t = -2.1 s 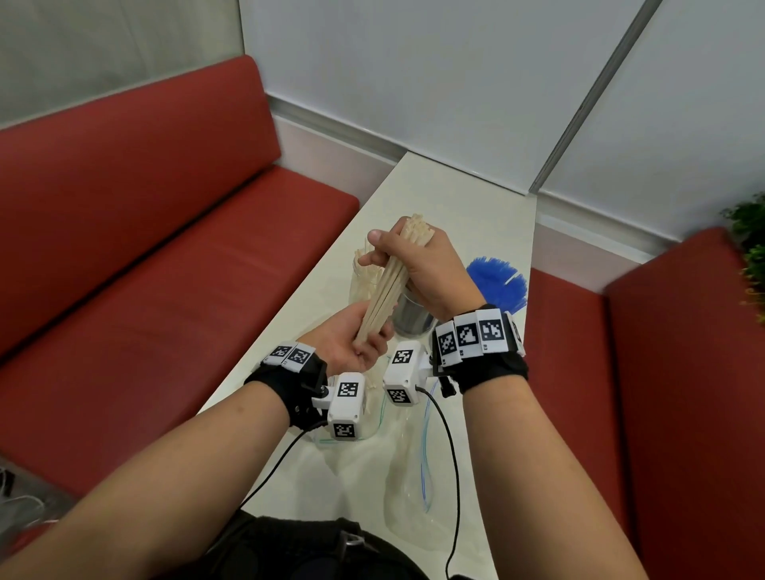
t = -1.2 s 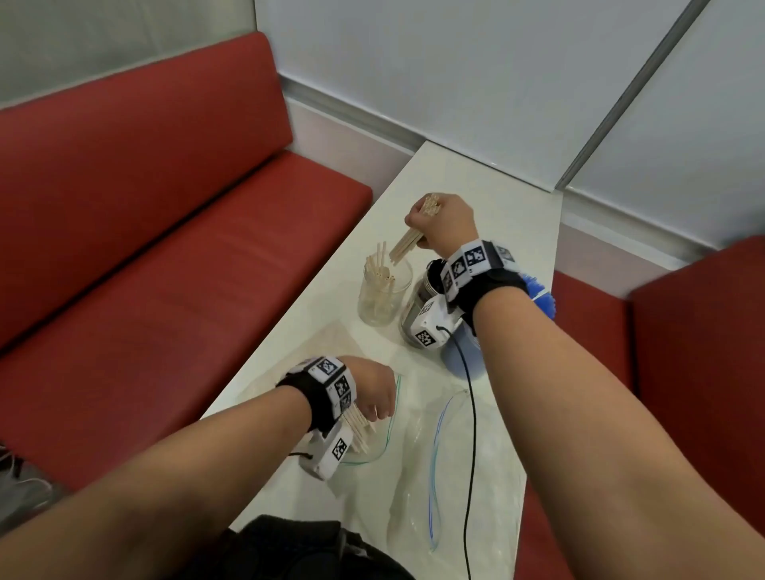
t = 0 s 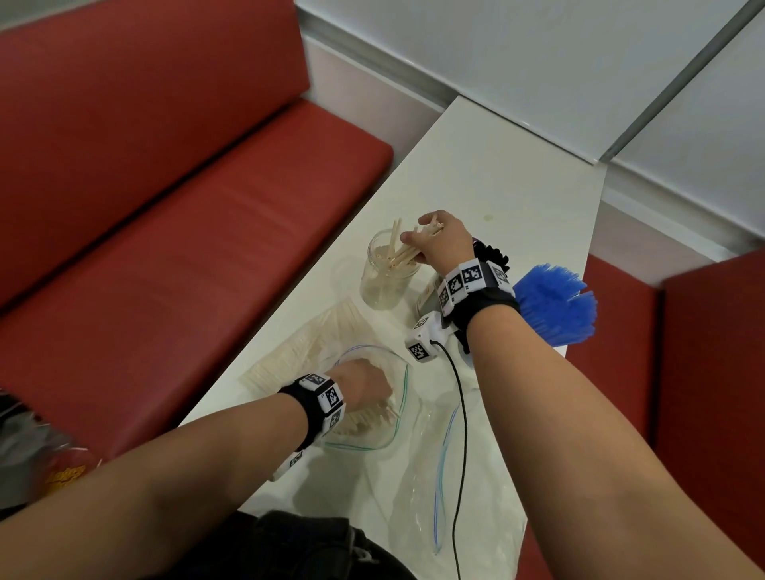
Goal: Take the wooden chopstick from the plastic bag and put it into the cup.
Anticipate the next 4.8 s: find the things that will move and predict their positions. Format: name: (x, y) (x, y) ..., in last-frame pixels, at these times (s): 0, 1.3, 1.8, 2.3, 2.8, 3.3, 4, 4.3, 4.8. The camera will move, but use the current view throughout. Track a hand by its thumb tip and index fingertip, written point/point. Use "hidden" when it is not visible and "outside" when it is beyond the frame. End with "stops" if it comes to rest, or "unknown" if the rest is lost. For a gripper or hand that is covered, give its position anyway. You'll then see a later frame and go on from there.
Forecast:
bunch of wooden chopsticks: hidden (433, 336) (471, 380) (499, 365) (444, 349) (439, 246) (403, 252) hidden hidden
left hand: (372, 392)/(374, 390) (486, 279)/(440, 312) (503, 408)/(465, 408) (458, 355)/(475, 380) (420, 362)/(415, 375) (403, 353)/(410, 376) (370, 395)/(369, 394) (370, 386)/(379, 379) (374, 387)/(388, 383)
right hand: (400, 237)/(416, 228) (439, 347)/(387, 371) (580, 322)/(470, 306) (507, 317)/(535, 352) (436, 340)/(450, 353) (438, 235)/(441, 238) (401, 240)/(407, 235) (395, 233)/(416, 209) (422, 262)/(428, 222)

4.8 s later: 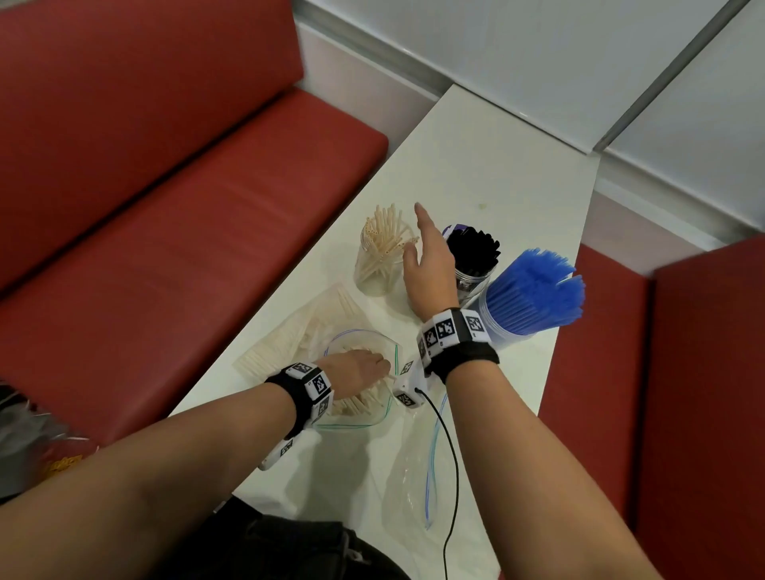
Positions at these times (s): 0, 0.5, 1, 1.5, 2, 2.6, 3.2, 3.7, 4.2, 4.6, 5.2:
bunch of wooden chopsticks: hidden (369, 302) (412, 314) (415, 309) (455, 323) (426, 298) (409, 217) (395, 234) hidden hidden hidden
bunch of wooden chopsticks: hidden hidden hidden hidden hidden hidden hidden hidden hidden (389, 352) (431, 298)
left hand: (367, 370)/(381, 367) (407, 265)/(381, 306) (402, 193)/(410, 293) (478, 301)/(425, 327) (418, 299)/(417, 362) (382, 318)/(396, 353) (362, 386)/(379, 365) (369, 376)/(365, 376) (397, 376)/(397, 372) (432, 340)/(424, 345) (477, 255)/(453, 279)
right hand: (413, 245)/(419, 206) (438, 319)/(423, 334) (405, 324)/(370, 348) (465, 290)/(390, 297) (506, 220)/(504, 300) (420, 270)/(428, 288) (405, 194)/(411, 210) (385, 222)/(400, 214) (405, 214)/(420, 197) (457, 227)/(448, 214) (425, 299)/(383, 326)

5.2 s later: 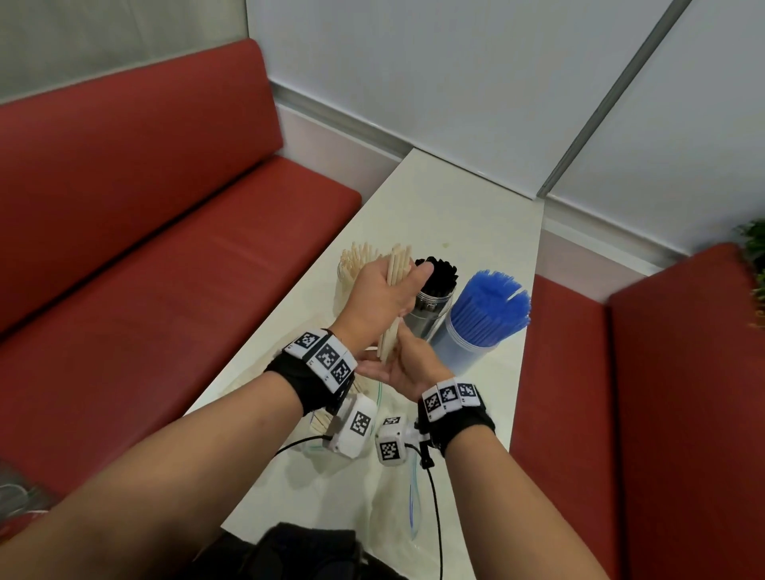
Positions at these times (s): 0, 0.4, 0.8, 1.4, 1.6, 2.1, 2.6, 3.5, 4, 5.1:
bunch of wooden chopsticks: (393, 303) (396, 301) (408, 303) (389, 214) (380, 215) (360, 262) hidden hidden hidden hidden
bunch of wooden chopsticks: hidden hidden hidden hidden hidden hidden hidden (353, 385) (396, 312) (402, 334)
left hand: (427, 265)/(410, 285) (418, 309)/(409, 320) (391, 316)/(393, 350) (380, 367)/(383, 382) (350, 402)/(360, 396) (332, 402)/(350, 390) (328, 392)/(336, 393) (379, 376)/(384, 371) (432, 272)/(403, 305) (393, 331)/(395, 352)
right hand: (394, 314)/(359, 340) (447, 261)/(388, 278) (416, 237)/(423, 268) (387, 193)/(392, 210) (374, 196)/(377, 209) (354, 246)/(355, 255) (344, 234)/(350, 222) (386, 264)/(375, 260) (406, 334)/(373, 356) (383, 292)/(397, 333)

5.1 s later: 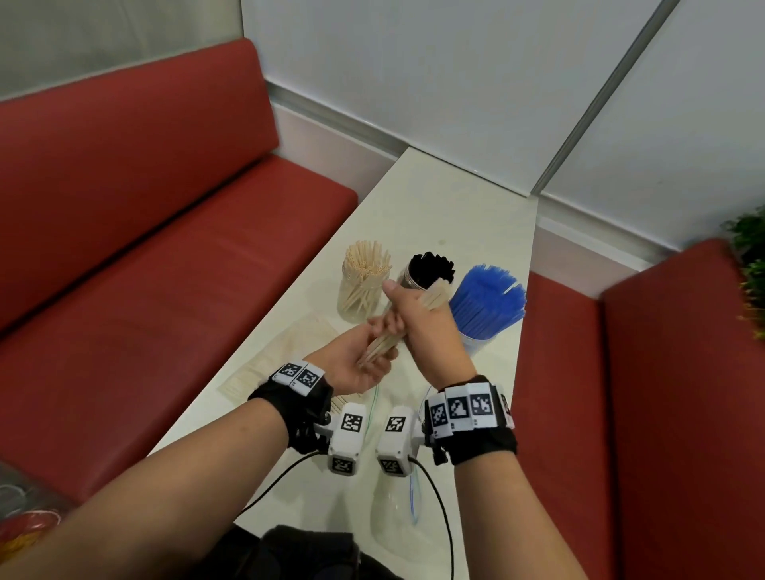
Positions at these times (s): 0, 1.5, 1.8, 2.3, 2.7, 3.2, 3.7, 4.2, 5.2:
bunch of wooden chopsticks: (403, 325) (377, 241) (367, 246) hidden hidden hidden hidden hidden hidden
bunch of wooden chopsticks: hidden hidden hidden (350, 381) (367, 369) (405, 288) (438, 277) (470, 306) (391, 209)
left hand: (393, 323)/(396, 344) (334, 375)/(340, 376) (342, 376)/(346, 376) (360, 387)/(347, 381) (383, 380)/(370, 374) (448, 262)/(424, 289) (473, 277)/(448, 305) (438, 292)/(444, 343) (365, 378)/(367, 378)
right hand: (385, 284)/(399, 323) (369, 234)/(373, 239) (358, 227)/(363, 225) (336, 255)/(356, 229) (394, 250)/(389, 240) (416, 329)/(392, 342) (459, 298)/(414, 291) (500, 232)/(505, 281) (389, 206)/(386, 211)

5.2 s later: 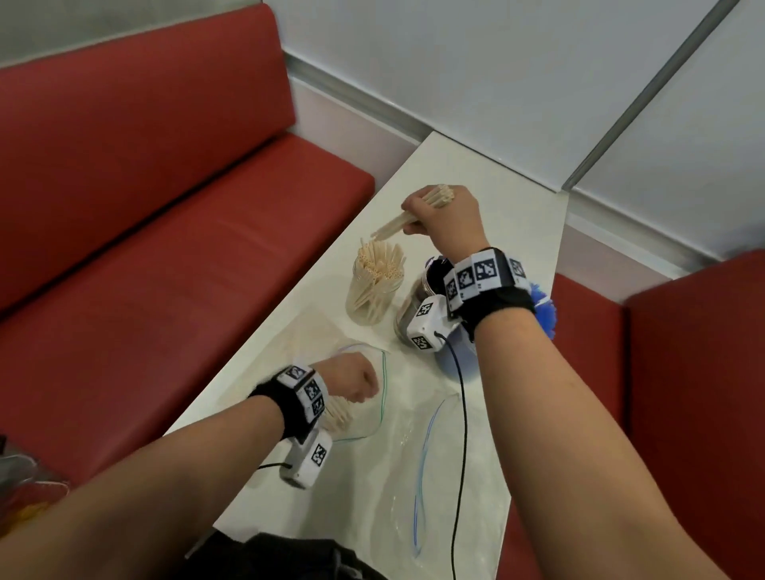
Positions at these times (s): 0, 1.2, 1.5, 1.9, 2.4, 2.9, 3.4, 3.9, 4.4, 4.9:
bunch of wooden chopsticks: hidden hidden (355, 381) (355, 366) (404, 307) (431, 333) (451, 311) (421, 317) (409, 242) (392, 264)
left hand: (372, 393)/(375, 392) (342, 382)/(355, 374) (363, 383)/(360, 375) (383, 371)/(367, 370) (445, 252)/(407, 283) (462, 356)/(434, 355) (434, 305)/(440, 325) (392, 323)/(388, 338) (351, 407)/(356, 390) (341, 393)/(348, 382)
right hand: (410, 211)/(406, 215) (355, 231)/(376, 203) (349, 247)/(364, 223) (371, 221)/(378, 203) (416, 320)/(379, 331) (492, 298)/(416, 299) (469, 238)/(465, 287) (405, 308)/(407, 323) (401, 243)/(402, 247) (385, 257)/(394, 263)

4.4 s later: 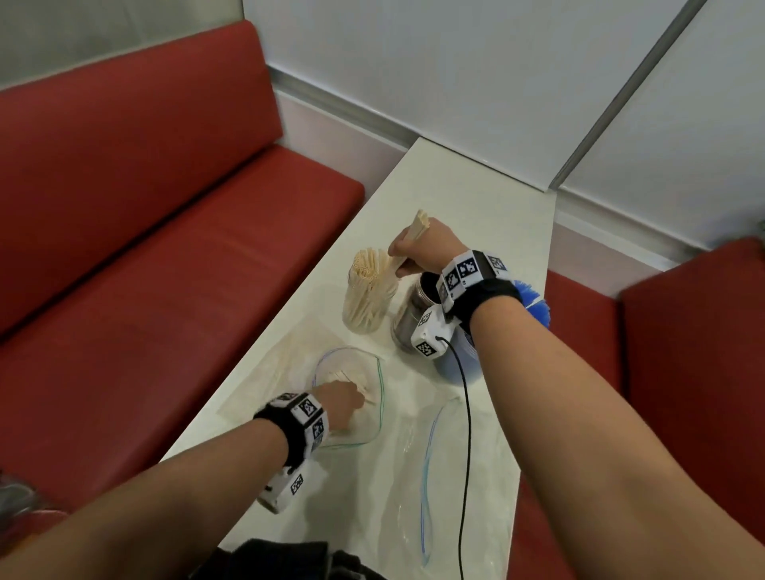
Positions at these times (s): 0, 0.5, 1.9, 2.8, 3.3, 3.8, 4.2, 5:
bunch of wooden chopsticks: (400, 250) (385, 272) hidden hidden hidden hidden hidden hidden
bunch of wooden chopsticks: hidden hidden (371, 382) (415, 312) (460, 311) (400, 318) (402, 269) (381, 272)
left hand: (351, 417)/(356, 400) (341, 403)/(348, 392) (411, 381)/(376, 390) (459, 307)/(422, 325) (417, 302)/(423, 350) (375, 332)/(375, 339) (375, 376)/(377, 386) (334, 395)/(339, 396)
right hand: (393, 251)/(394, 255) (378, 266)/(387, 271) (426, 327)/(415, 322) (447, 303)/(374, 314) (495, 237)/(490, 286) (385, 316)/(384, 329) (391, 269)/(392, 276) (372, 262)/(376, 269)

